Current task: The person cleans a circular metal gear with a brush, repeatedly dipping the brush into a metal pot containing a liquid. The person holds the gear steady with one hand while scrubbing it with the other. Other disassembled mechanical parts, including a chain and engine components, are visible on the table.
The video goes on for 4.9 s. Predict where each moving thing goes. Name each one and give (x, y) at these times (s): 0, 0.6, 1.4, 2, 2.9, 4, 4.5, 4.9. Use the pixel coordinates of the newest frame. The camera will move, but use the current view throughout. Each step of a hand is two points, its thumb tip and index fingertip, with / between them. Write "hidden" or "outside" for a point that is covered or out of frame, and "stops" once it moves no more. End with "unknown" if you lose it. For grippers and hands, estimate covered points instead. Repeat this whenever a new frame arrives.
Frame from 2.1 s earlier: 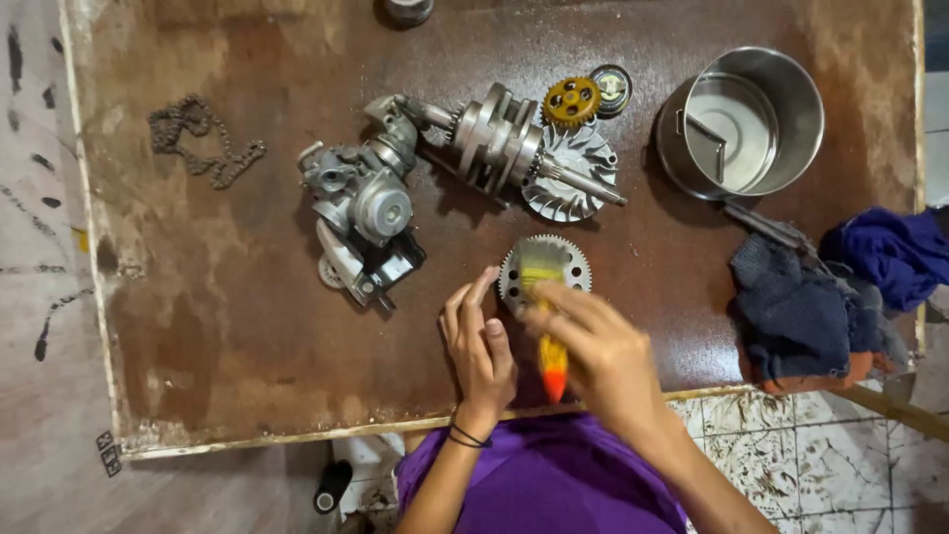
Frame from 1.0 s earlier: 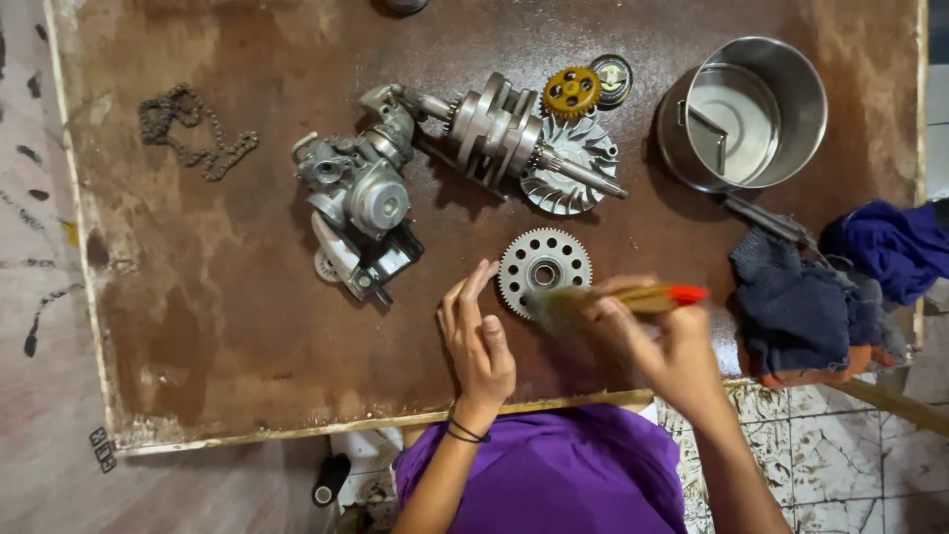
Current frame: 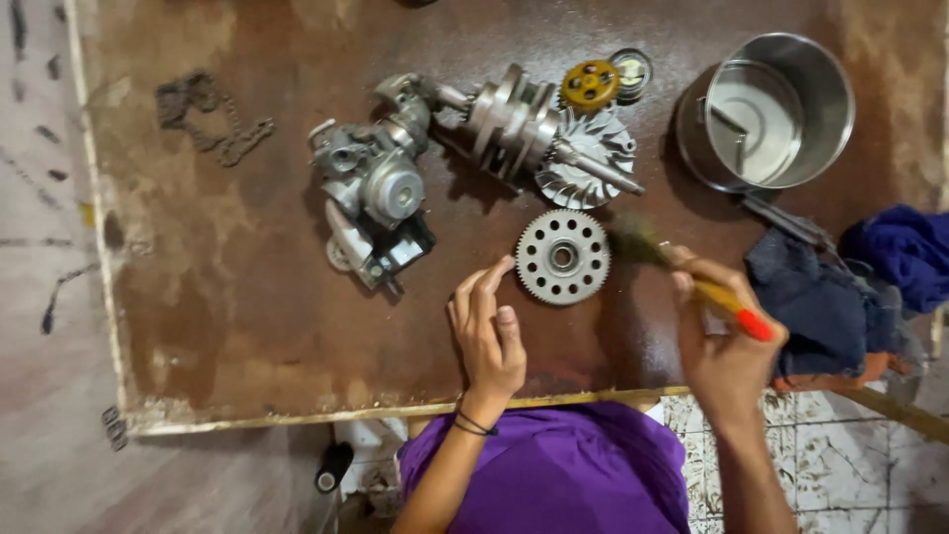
yellow paintbrush with red tip: (691, 279) (672, 282) (665, 292) (683, 256) (654, 278) (720, 244) (639, 306) (676, 277)
right hand: (679, 277)/(684, 261) (654, 290)/(656, 273) (650, 303)/(646, 278) (668, 256)/(669, 238) (644, 283)/(641, 272) (704, 237)/(706, 225) (635, 306)/(631, 294) (668, 275)/(663, 263)

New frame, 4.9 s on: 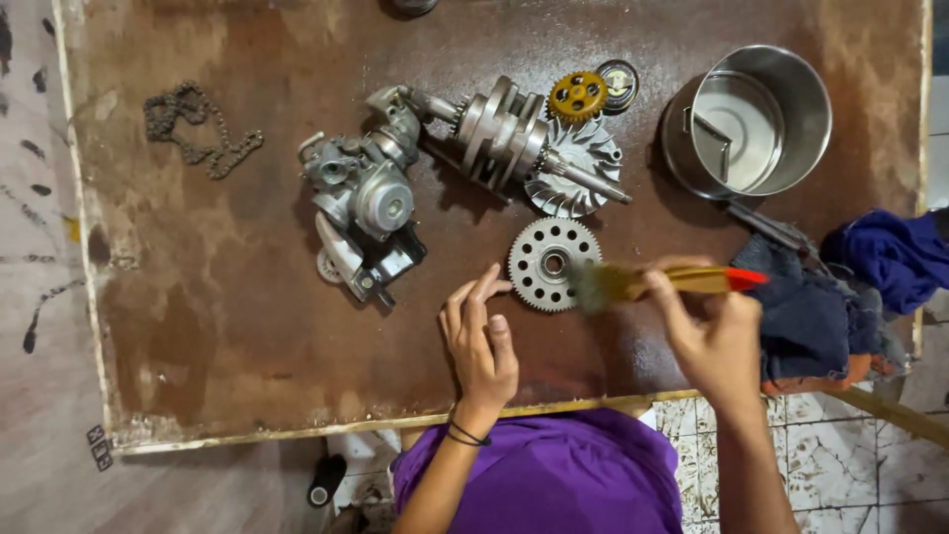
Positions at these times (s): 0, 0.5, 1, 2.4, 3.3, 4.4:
yellow paintbrush with red tip: (666, 282) (861, 215) (844, 120) (582, 315) (572, 294) (572, 293)
right hand: (658, 280)/(653, 269) (887, 211)/(895, 204) (831, 133)/(846, 127) (575, 329)/(563, 304) (586, 298)/(567, 276) (576, 302)/(564, 276)

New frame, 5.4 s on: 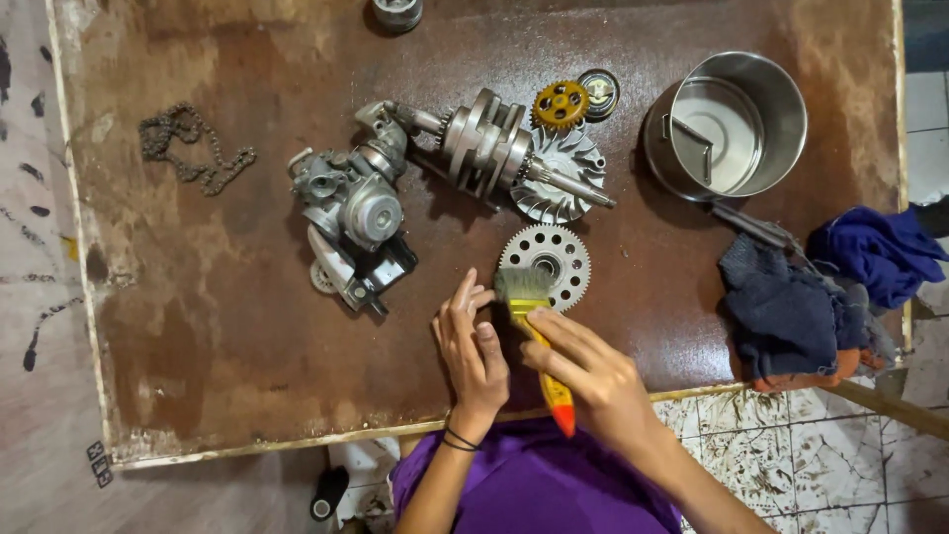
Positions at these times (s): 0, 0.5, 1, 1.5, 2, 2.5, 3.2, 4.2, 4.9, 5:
yellow paintbrush with red tip: (540, 349) (537, 360) (568, 358) (568, 384) (866, 150) (826, 147) (669, 279) (548, 316) (544, 309) (540, 334)
right hand: (551, 361)/(532, 346) (539, 376)/(525, 352) (578, 360)/(559, 338) (567, 397)/(557, 372) (863, 159)/(862, 158) (815, 144)/(821, 131) (641, 286)/(644, 264) (554, 328)/(537, 317) (554, 320)/(534, 303) (553, 352)/(526, 333)

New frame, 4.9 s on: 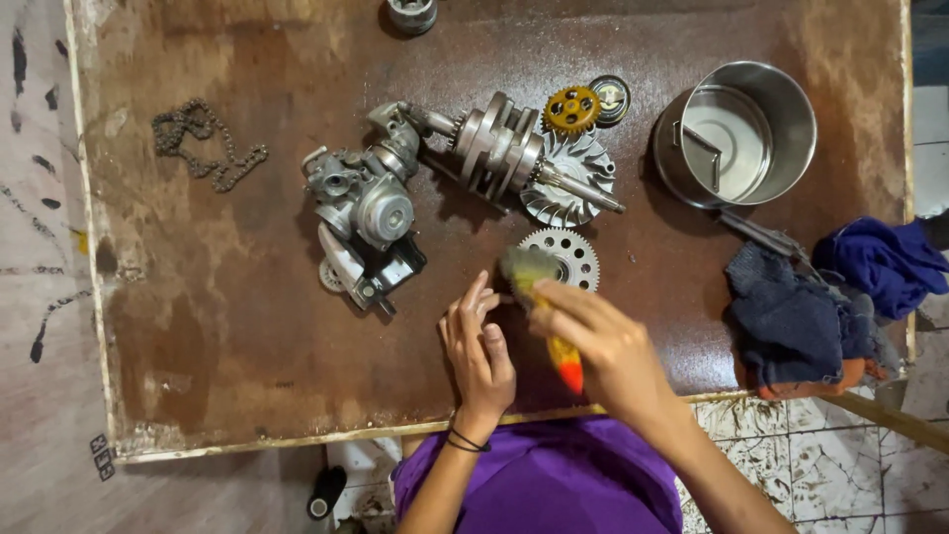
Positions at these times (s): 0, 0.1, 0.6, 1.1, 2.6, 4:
yellow paintbrush with red tip: (549, 317) (543, 343) (534, 325) (560, 348) (617, 333) (901, 168)
right hand: (558, 328)/(538, 311) (556, 361)/(530, 341) (555, 350)/(526, 323) (572, 374)/(548, 347) (613, 362)/(604, 329) (906, 190)/(895, 175)

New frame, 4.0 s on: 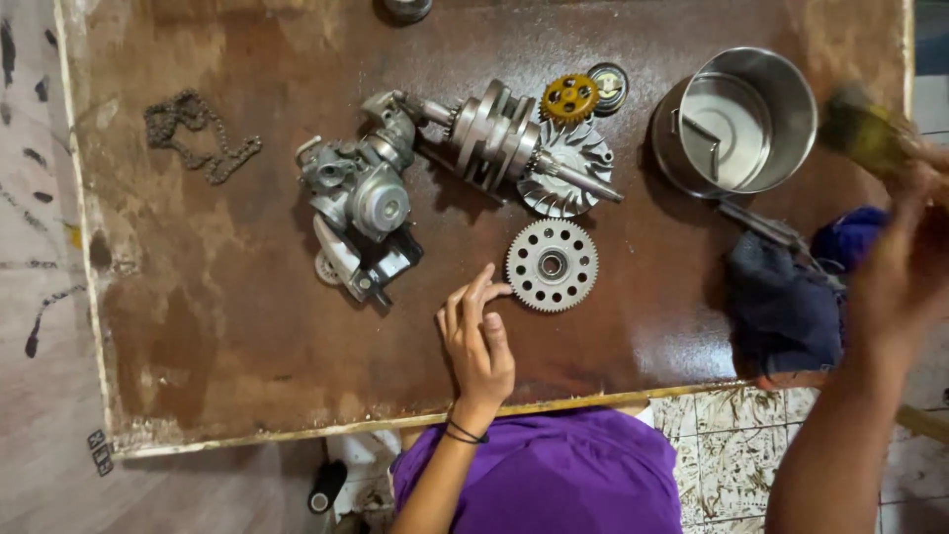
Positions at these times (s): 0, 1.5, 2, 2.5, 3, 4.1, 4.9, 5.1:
yellow paintbrush with red tip: (902, 153) (672, 309) (610, 341) (633, 333) (555, 387) (766, 261) (684, 299) (651, 311)
right hand: (907, 175)/(895, 160) (664, 307)/(658, 299) (614, 348)/(605, 331) (617, 338)/(615, 327) (548, 402)/(540, 381) (740, 254)/(744, 246) (673, 294)/(670, 289) (654, 307)/(647, 305)

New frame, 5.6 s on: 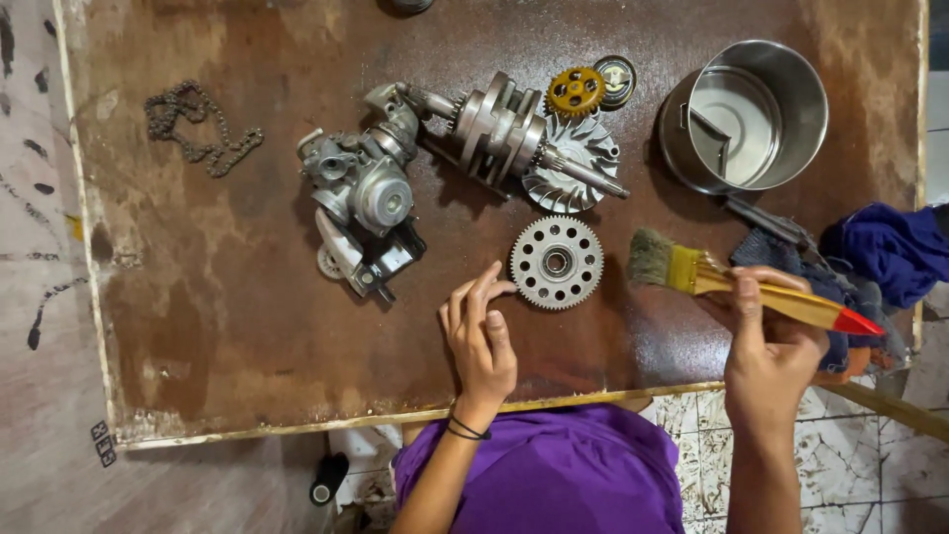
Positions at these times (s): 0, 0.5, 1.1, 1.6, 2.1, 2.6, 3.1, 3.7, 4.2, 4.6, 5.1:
yellow paintbrush with red tip: (753, 288) (673, 296) (652, 303) (596, 354) (630, 283) (554, 310) (611, 266) (571, 307) (623, 294) (690, 279) (682, 294)
right hand: (745, 278)/(737, 280) (659, 294)/(650, 288) (656, 299)/(653, 289) (597, 370)/(583, 348) (624, 289)/(616, 270) (564, 327)/(547, 302) (598, 279)/(593, 250) (565, 331)/(551, 301) (607, 306)/(601, 299) (685, 267)/(684, 262) (655, 295)/(660, 281)

